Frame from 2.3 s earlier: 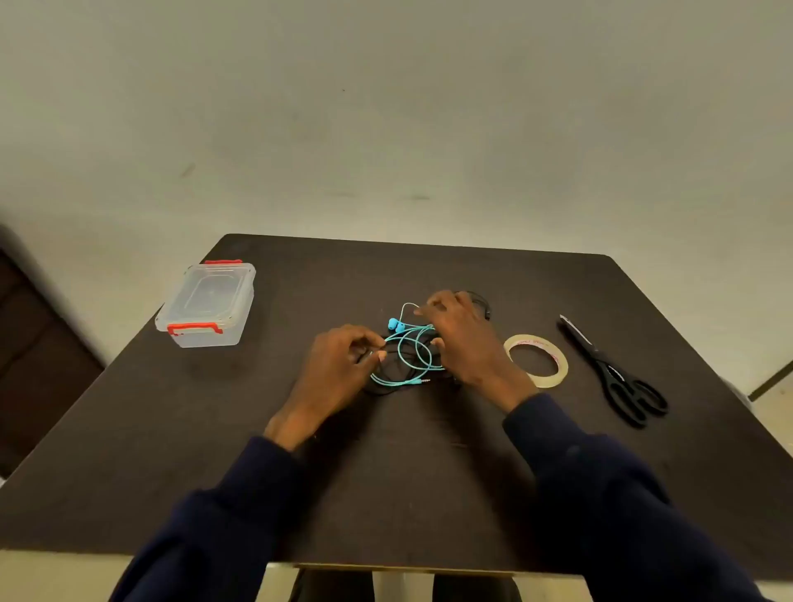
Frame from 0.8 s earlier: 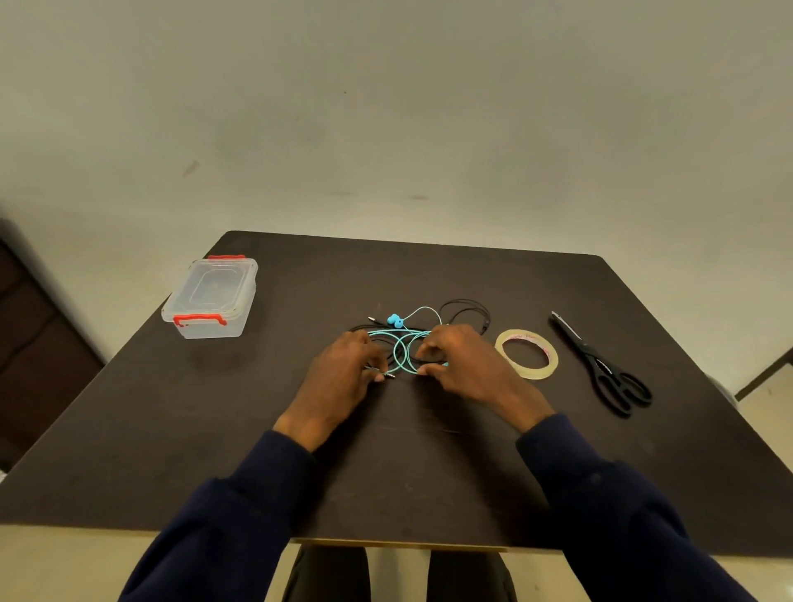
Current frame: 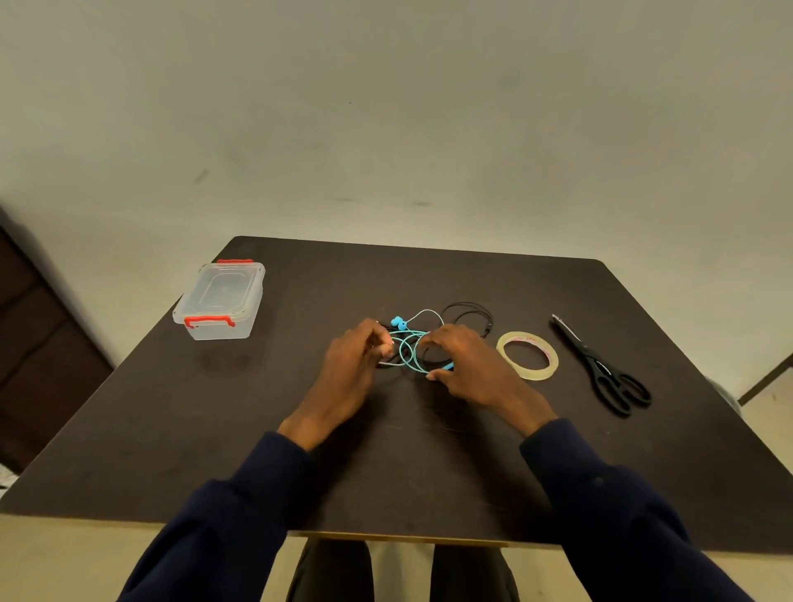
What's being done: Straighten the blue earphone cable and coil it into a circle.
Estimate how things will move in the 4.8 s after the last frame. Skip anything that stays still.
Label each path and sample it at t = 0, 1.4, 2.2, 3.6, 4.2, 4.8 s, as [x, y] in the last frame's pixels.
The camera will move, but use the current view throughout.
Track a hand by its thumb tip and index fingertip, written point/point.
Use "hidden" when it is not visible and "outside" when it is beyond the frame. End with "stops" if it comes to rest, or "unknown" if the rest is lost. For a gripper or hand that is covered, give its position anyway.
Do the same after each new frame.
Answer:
blue earphones: [410, 346] [419, 341] [436, 334] [435, 340] [428, 349] [420, 351]
black earphones: [461, 318] [411, 371] [413, 389] stops
left hand: [382, 347]/[390, 348] [364, 335]/[370, 348] [341, 275]/[354, 262] [324, 355]/[334, 383] [397, 298]/[396, 310] [362, 296]/[374, 284]
right hand: [428, 374]/[421, 337] [420, 313]/[415, 306] [403, 303]/[396, 292] [403, 295]/[400, 295] [393, 308]/[390, 303] [410, 309]/[410, 310]

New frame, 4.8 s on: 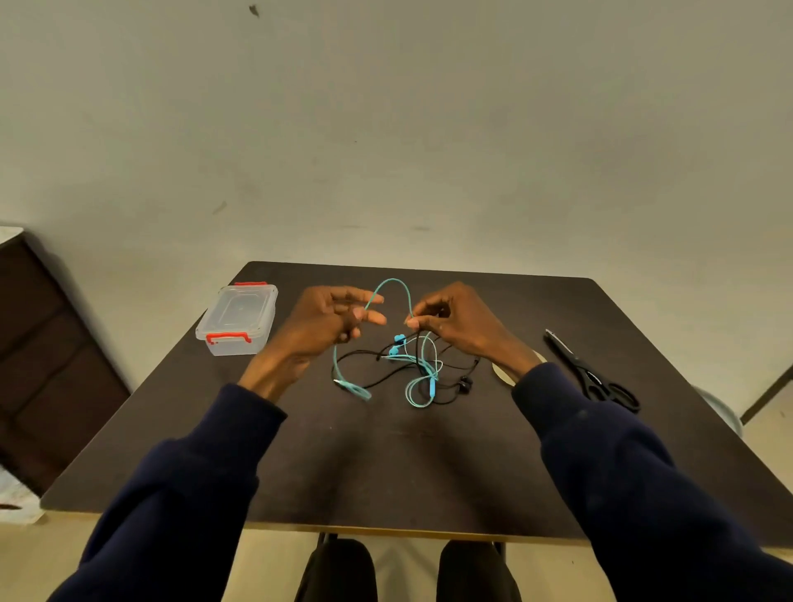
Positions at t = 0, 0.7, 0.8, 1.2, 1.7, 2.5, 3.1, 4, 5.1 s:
blue earphones: [419, 360] [415, 367] [414, 366] [409, 345] [422, 337] [425, 344] [423, 348] [412, 348] [410, 329]
left hand: [366, 311]/[377, 301] [353, 248]/[376, 262] [352, 269]/[376, 279] [385, 267]/[391, 288] [322, 278]/[322, 295] [320, 365]/[313, 371] [395, 306]/[395, 317] [407, 320]/[408, 322] [388, 319]/[398, 328]
right hand: [409, 323]/[410, 324] [416, 324]/[414, 319] [419, 309]/[415, 308] [402, 295]/[399, 289] [420, 295]/[417, 296] [421, 313]/[417, 311] [406, 326]/[407, 323] [409, 329]/[407, 316] [412, 326]/[408, 318]

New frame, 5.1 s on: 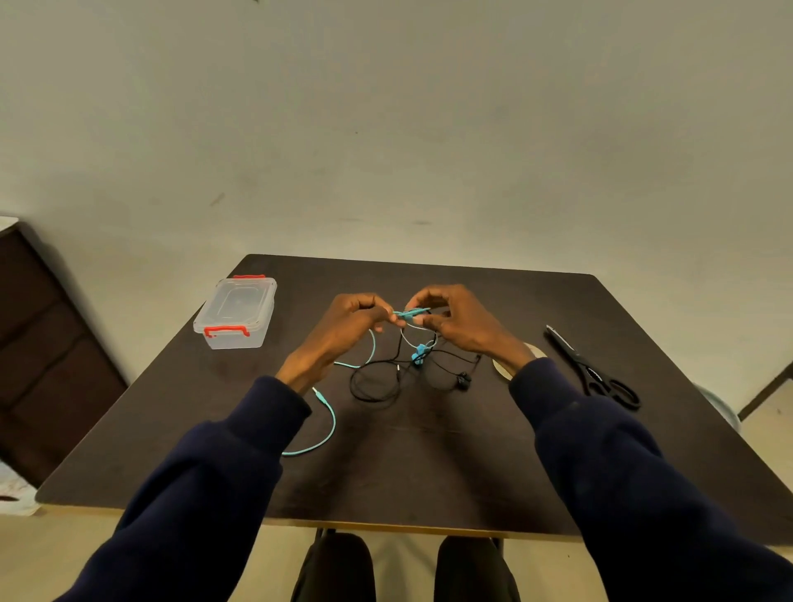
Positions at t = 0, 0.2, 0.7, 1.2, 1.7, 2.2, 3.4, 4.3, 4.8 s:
blue earphones: [411, 323] [401, 323] [402, 343] [389, 291] [388, 286] [388, 277] [383, 292] [417, 350] [415, 326]
black earphones: [411, 370] [414, 369] [419, 371] [414, 372] [424, 387] stops
left hand: [390, 312]/[399, 321] [378, 312]/[386, 324] [401, 337]/[397, 337] [375, 284]/[382, 290] [374, 282]/[383, 285] [372, 267]/[382, 265] [359, 283]/[365, 303] [412, 312]/[409, 336] [393, 303]/[393, 330]
right hand: [414, 320]/[410, 311] [422, 311]/[419, 306] [418, 308]/[414, 304] [428, 310]/[423, 294] [426, 305]/[424, 296] [386, 346]/[388, 313] [419, 263]/[420, 265] [434, 357]/[426, 319] [432, 331]/[424, 337]

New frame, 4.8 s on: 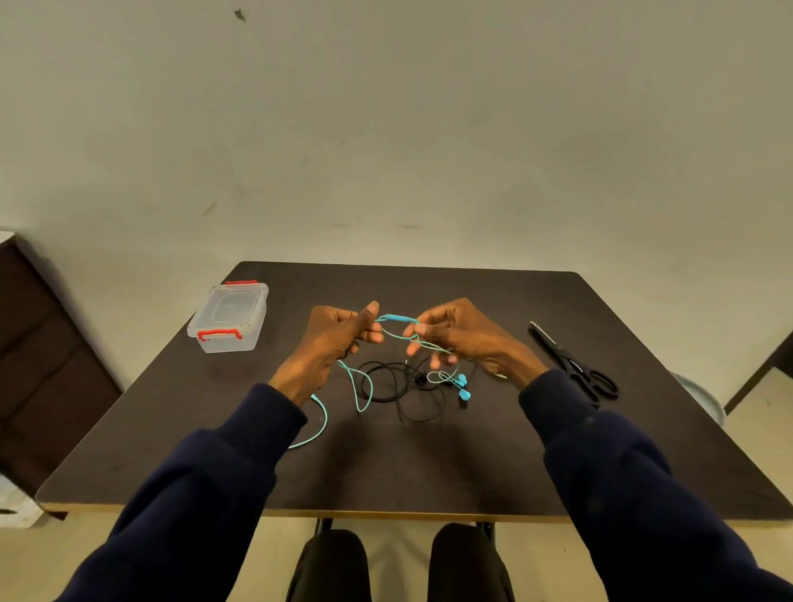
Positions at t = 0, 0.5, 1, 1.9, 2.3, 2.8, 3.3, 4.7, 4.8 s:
blue earphones: [399, 323] [414, 345] [409, 374] [401, 329] [384, 343] [362, 357] [381, 394] [338, 421] [342, 421]
left hand: [377, 301]/[379, 327] [347, 295]/[354, 320] [352, 312]/[351, 333] [348, 305]/[355, 298] [381, 300]/[385, 337] [330, 352]/[329, 368] [402, 350]/[405, 351] [307, 395]/[322, 388] [311, 396]/[323, 391]
right hand: [415, 327]/[408, 333] [437, 319]/[433, 335] [447, 348]/[443, 346] [421, 350]/[417, 353] [398, 343]/[394, 349] [422, 360]/[424, 365] [399, 340]/[403, 343] [362, 413]/[358, 410] [369, 406]/[362, 402]

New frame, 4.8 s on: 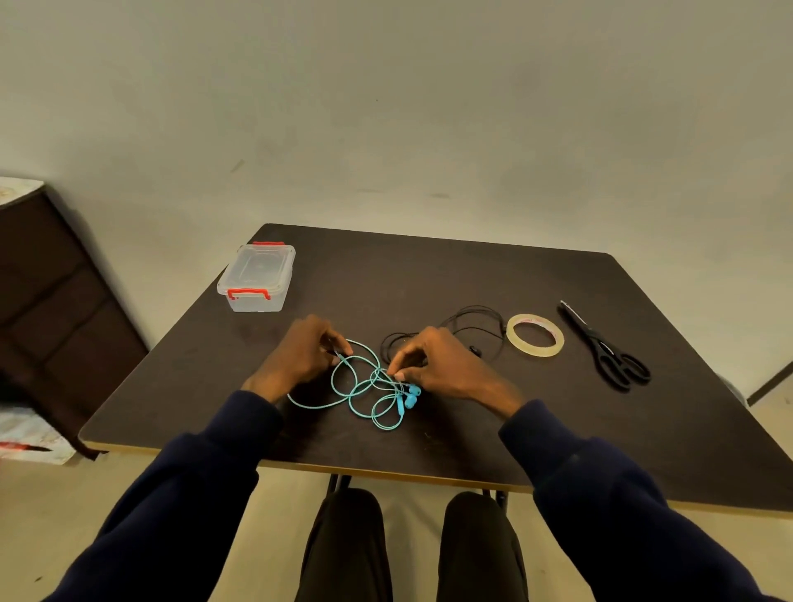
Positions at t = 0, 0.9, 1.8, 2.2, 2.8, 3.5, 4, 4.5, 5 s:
blue earphones: [369, 386] [385, 383] [390, 376] [388, 376] [378, 381] [393, 387] [389, 385] [391, 412] [419, 390]
left hand: [338, 360]/[350, 356] [343, 320]/[346, 330] [339, 313]/[363, 314] [359, 318]/[381, 293] [356, 276]/[377, 261] [352, 303]/[381, 316] [359, 282]/[375, 289] [346, 268]/[370, 267] [359, 279]/[363, 317]
right hand: [397, 374]/[390, 370] [374, 352]/[368, 342] [373, 306]/[367, 306] [372, 303]/[359, 303] [364, 307]/[352, 318] [369, 297]/[371, 292] [373, 291]/[363, 297] [349, 354]/[354, 365] [368, 273]/[364, 270]

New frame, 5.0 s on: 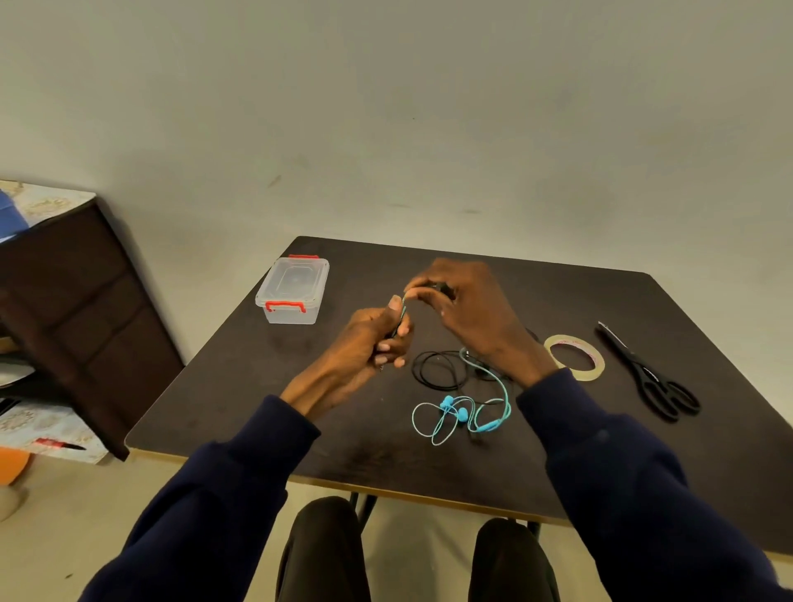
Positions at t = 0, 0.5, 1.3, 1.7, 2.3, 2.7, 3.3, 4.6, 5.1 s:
blue earphones: [461, 412] [392, 324] [437, 403] [374, 320] [429, 362] [382, 299] [401, 318] [404, 331] [401, 324]
left hand: [401, 297]/[405, 334] [389, 293]/[404, 280] [400, 305]/[404, 321] [371, 269]/[391, 257] [400, 294]/[401, 328] [367, 254]/[390, 245] [406, 294]/[425, 329] [410, 303]/[429, 331] [392, 288]/[379, 315]
right hand: [410, 290]/[406, 287] [399, 352]/[388, 358] [411, 285]/[407, 286] [382, 361]/[373, 357] [419, 269]/[419, 284] [394, 318]/[381, 323] [407, 319]/[402, 318] [411, 308]/[410, 310] [414, 301]/[405, 303]

